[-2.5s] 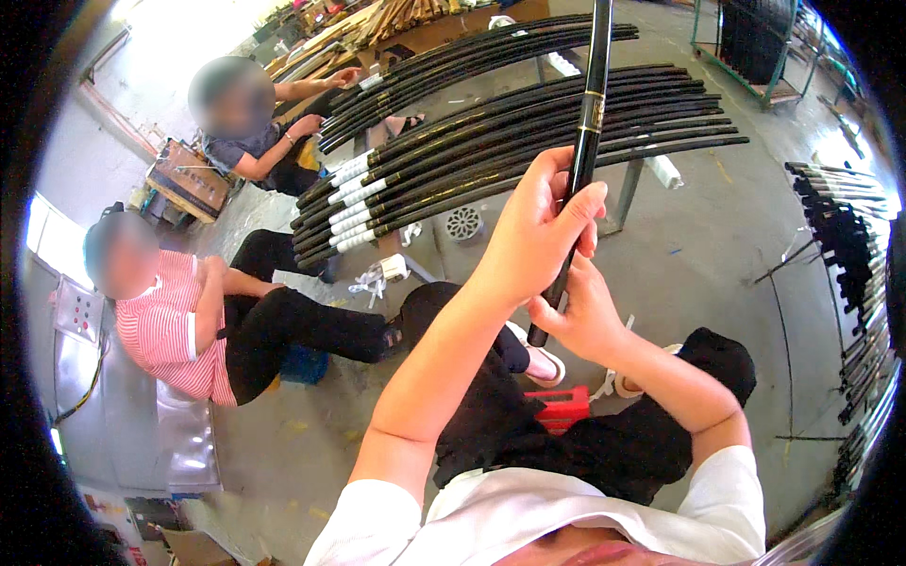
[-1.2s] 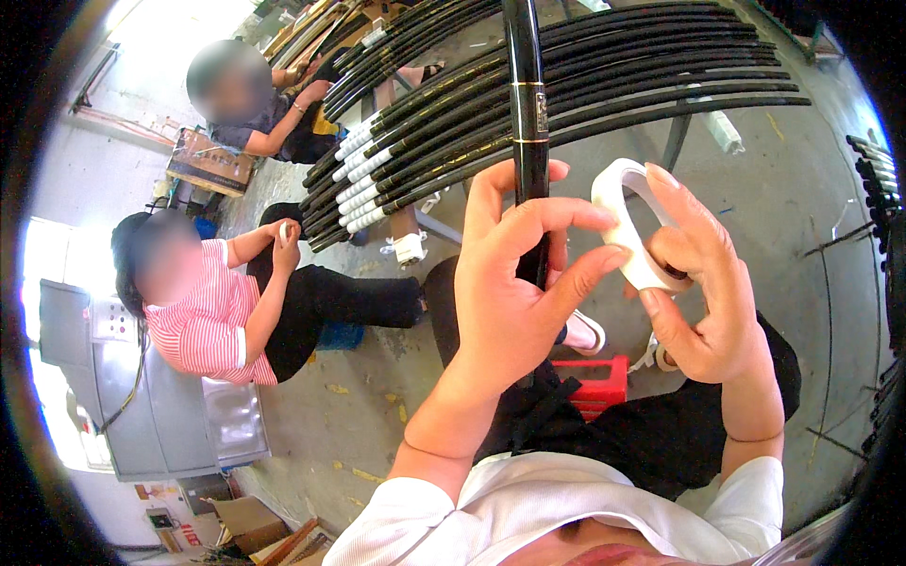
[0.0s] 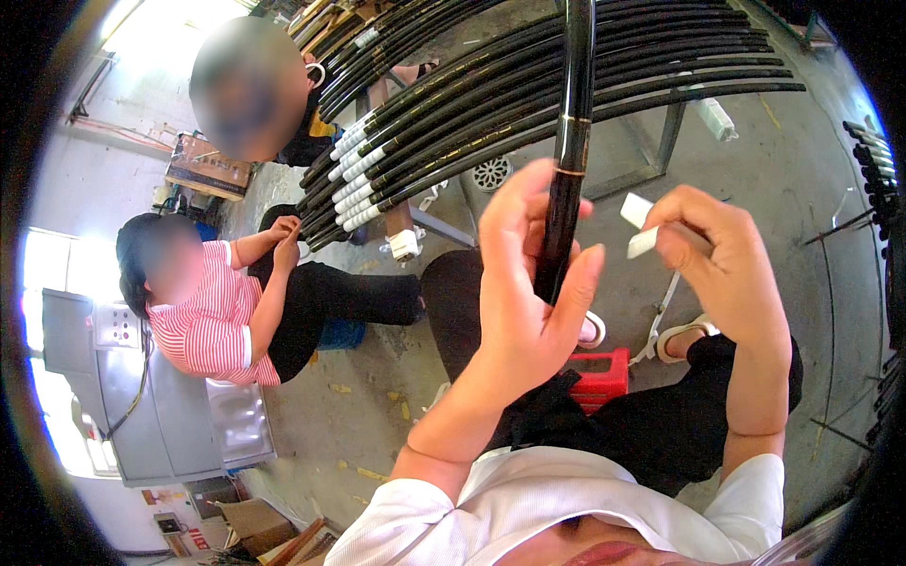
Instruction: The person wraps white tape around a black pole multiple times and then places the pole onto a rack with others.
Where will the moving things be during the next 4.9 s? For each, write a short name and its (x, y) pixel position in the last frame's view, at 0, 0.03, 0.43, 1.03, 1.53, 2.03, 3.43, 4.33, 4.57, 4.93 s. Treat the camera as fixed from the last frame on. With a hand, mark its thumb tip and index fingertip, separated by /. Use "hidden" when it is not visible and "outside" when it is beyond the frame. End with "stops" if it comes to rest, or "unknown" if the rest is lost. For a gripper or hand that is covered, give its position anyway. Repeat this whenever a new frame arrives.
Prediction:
black pole with gold markings: (573, 127) (575, 130) (621, 136) (583, 123) (700, 89) (785, 176) (782, 169) (710, 148) (658, 156) (588, 135)
roll of white tape: (646, 224) (648, 216) (695, 194) (685, 206) (709, 179) (733, 164) (731, 161) (663, 175) (692, 188) (690, 213)
left hand: (599, 250)/(565, 185) (594, 253)/(554, 181) (604, 331)/(572, 260) (604, 296)/(564, 215) (667, 308)/(652, 233) (435, 211)/(394, 159) (383, 205)/(394, 214) (678, 334)/(667, 274) (656, 282)/(664, 276) (623, 254)/(577, 178)
right hand: (657, 242)/(661, 234) (660, 237)/(665, 232) (718, 189)/(712, 193) (708, 209)/(701, 210) (746, 151)/(719, 130) (752, 165)/(743, 136) (755, 165)/(743, 135) (661, 181)/(656, 167) (702, 174)/(672, 160) (713, 260)/(680, 183)

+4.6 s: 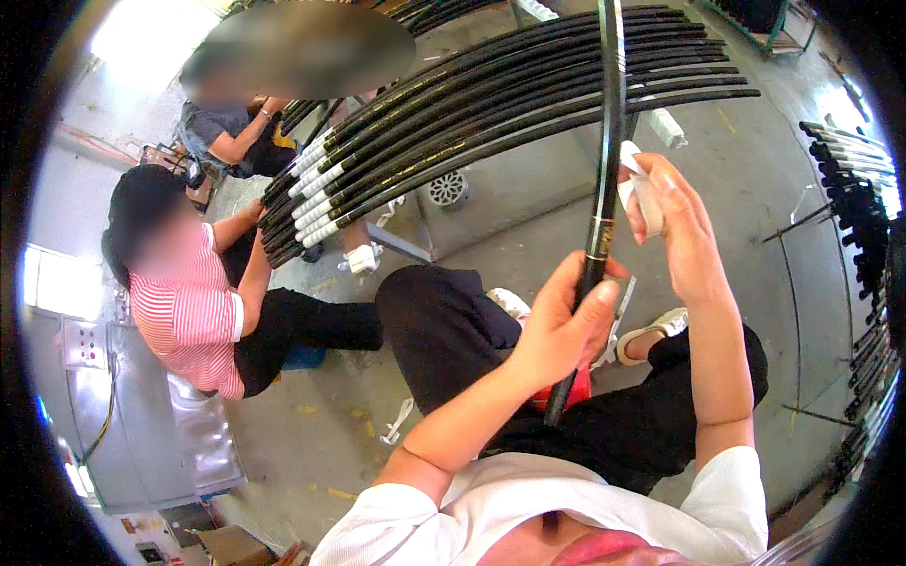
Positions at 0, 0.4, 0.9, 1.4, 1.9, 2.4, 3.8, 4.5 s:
black pole with gold markings: (609, 163) (541, 145) (583, 68) (542, 74) (541, 153) (617, 146) (648, 192) (649, 196)
roll of white tape: (641, 191) (639, 214) (608, 240) (595, 259) (597, 223) (616, 249) (672, 279) (675, 280)
left hand: (610, 281)/(617, 275) (576, 257)/(530, 187) (619, 276)/(585, 201) (594, 261)/(577, 259) (554, 265)/(516, 191) (591, 298)/(567, 230) (606, 321)/(609, 254) (607, 325)/(610, 258)
right hand: (651, 177)/(622, 166) (664, 257)/(629, 186) (626, 241)/(628, 250) (613, 251)/(622, 264) (614, 232)/(621, 237) (613, 245)/(621, 249) (639, 266)/(653, 291) (641, 267)/(655, 296)

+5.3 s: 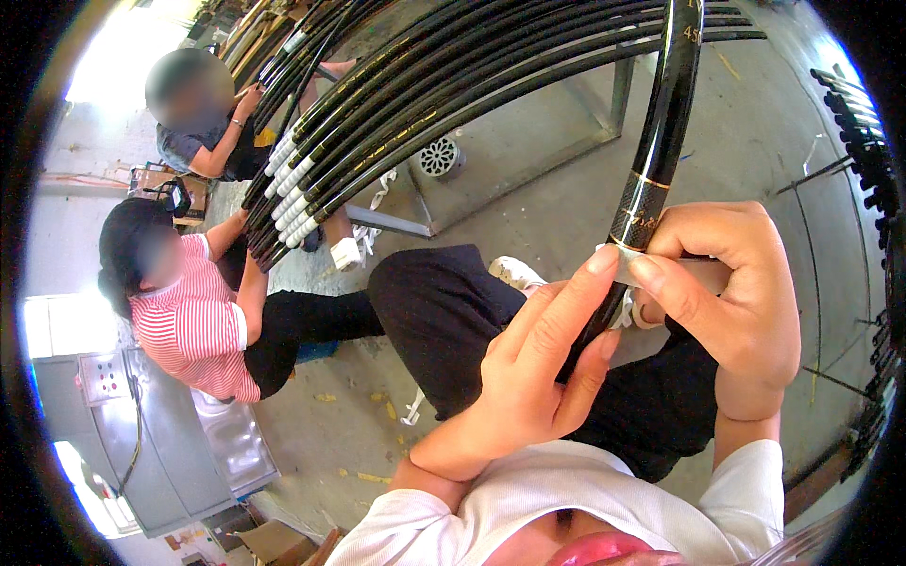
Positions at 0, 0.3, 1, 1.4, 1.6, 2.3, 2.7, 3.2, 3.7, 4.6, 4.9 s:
black pole with gold markings: (655, 156) (647, 159) (584, 170) (563, 171) (573, 173) (578, 176) (584, 180) (614, 183) (639, 155) (661, 108) (658, 110)
roll of white tape: (694, 276) (680, 267) (715, 273) (723, 286) (721, 275) (702, 265) (689, 264) (684, 267) (595, 237) (587, 196) (588, 194)
left hand: (603, 344)/(587, 262) (613, 355)/(570, 235) (585, 341)/(565, 297) (575, 333)/(556, 290) (569, 340)/(567, 293) (580, 351)/(551, 289) (565, 339)/(571, 286) (583, 341)/(575, 278) (609, 329)/(579, 273) (583, 276)/(606, 263) (590, 289)/(609, 276)
right hand: (640, 263)/(666, 292) (633, 267)/(645, 269) (703, 260)/(725, 270) (701, 289)/(714, 264) (697, 276)/(717, 263) (670, 273)/(698, 254) (655, 260)/(692, 269) (650, 264)/(682, 273) (611, 238)/(597, 214) (624, 191)/(592, 168) (630, 198)/(597, 174)

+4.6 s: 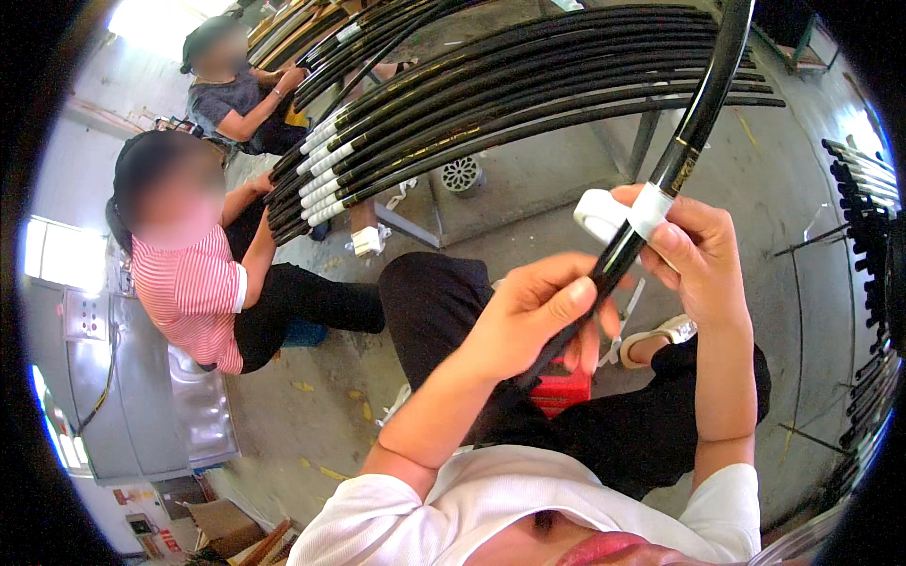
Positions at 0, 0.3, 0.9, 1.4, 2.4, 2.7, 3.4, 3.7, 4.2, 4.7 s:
black pole with gold markings: (679, 156) (672, 156) (649, 149) (654, 169) (645, 162) (651, 164) (645, 155) (619, 148) (595, 157) (605, 152)
roll of white tape: (609, 219) (611, 216) (617, 217) (615, 225) (606, 224) (610, 209) (608, 210) (611, 226) (661, 251) (653, 228)
left hand: (597, 284)/(615, 280) (602, 296)/(617, 289) (605, 293)/(596, 271) (602, 298)/(602, 283) (594, 283)/(619, 279) (599, 283)/(608, 277) (597, 282)/(594, 266) (616, 287)/(579, 254) (589, 295)/(588, 269) (600, 303)/(588, 275)
right hand: (641, 218)/(616, 198) (645, 224)/(619, 202) (638, 219)/(618, 196) (645, 225)/(623, 202) (641, 229)/(616, 207) (638, 227)/(616, 205) (629, 233)/(613, 201) (618, 250)/(605, 210) (634, 260)/(630, 250) (654, 213)/(635, 196)

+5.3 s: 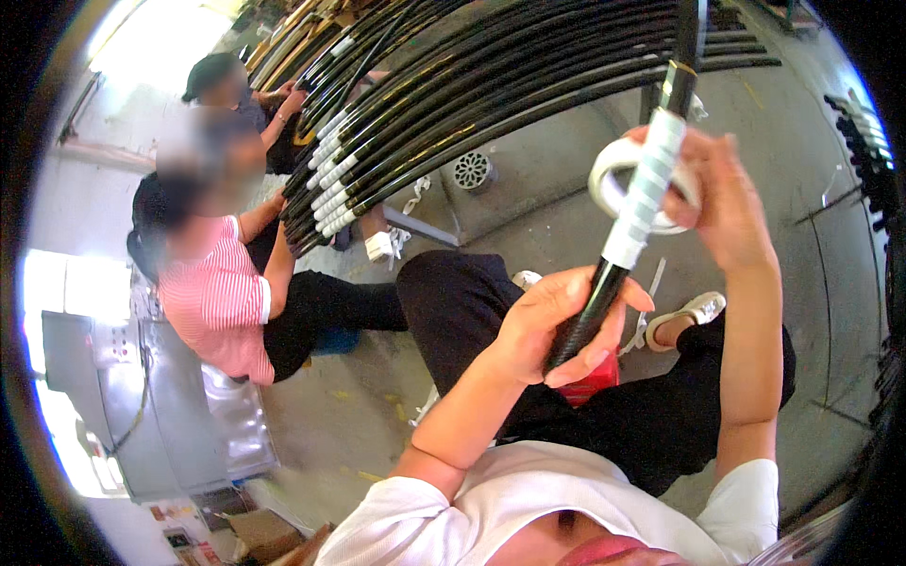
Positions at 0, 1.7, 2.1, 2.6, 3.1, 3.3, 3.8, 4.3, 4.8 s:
black pole with gold markings: (660, 149) (485, 92) (492, 95) (492, 95) hidden hidden hidden hidden hidden
roll of white tape: (641, 187) (605, 284) (605, 290) (615, 287) hidden hidden hidden hidden hidden
left hand: (576, 273)/(640, 306) (370, 181)/(348, 158) (376, 181)/(347, 153) (441, 291)/(423, 272) (451, 288)/(434, 268) (462, 290)/(446, 268) (495, 300)/(486, 275) (466, 300)/(455, 284) (488, 432)/(495, 435)
right hand: (706, 135)/(651, 140) (595, 262)/(590, 264) (595, 270)/(590, 272) (596, 270)/(590, 271) (609, 310)/(604, 305) (606, 300)/(598, 290) (617, 294)/(609, 277) (619, 303)/(612, 288) (619, 311)/(618, 295)

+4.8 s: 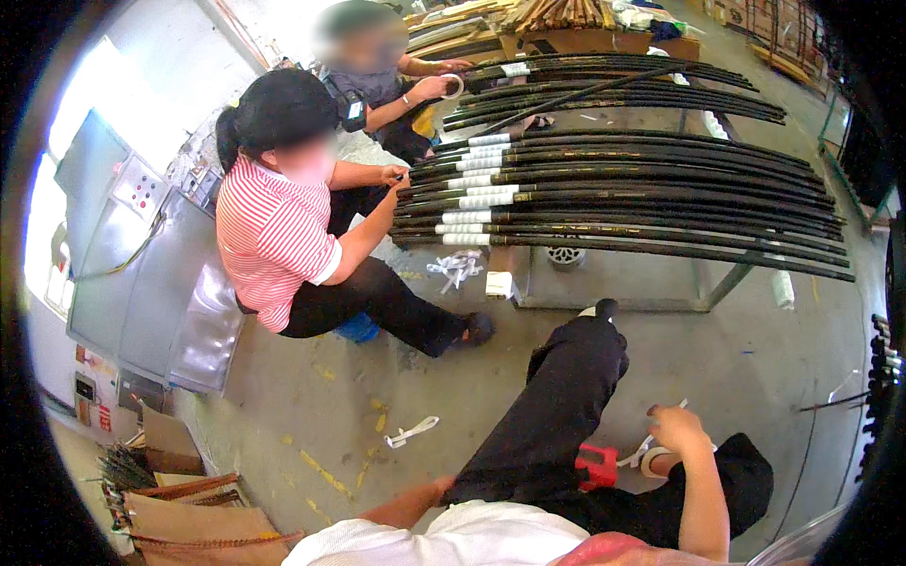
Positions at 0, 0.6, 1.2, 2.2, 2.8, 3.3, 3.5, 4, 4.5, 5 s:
roll of white tape: hidden hidden hidden (814, 452) outside outside hidden outside outside (817, 453)
left hand: (469, 485)/(472, 489) (470, 480)/(471, 483) (468, 473)/(469, 474) (551, 378)/(541, 382) (566, 380)/(554, 384) (548, 384)/(545, 384) (547, 385)/(543, 386) (541, 376)/(531, 380) (546, 376)/(534, 380) (646, 415)/(652, 407)
right hand: (651, 431)/(654, 417) (657, 429)/(658, 415) (660, 434)/(662, 419) (832, 457)/(835, 439) unknown

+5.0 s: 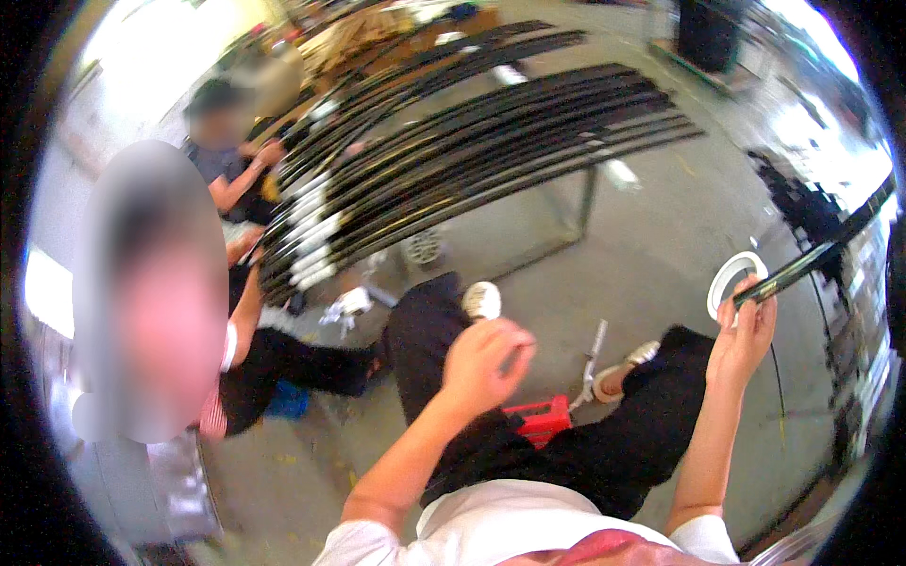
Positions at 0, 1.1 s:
roll of white tape: (738, 287) (530, 182)
black pole with gold markings: (828, 248) (588, 138)
left hand: (525, 351)/(523, 341) (541, 313)/(528, 304)
right hand: (748, 300)/(750, 281) (521, 225)/(543, 230)

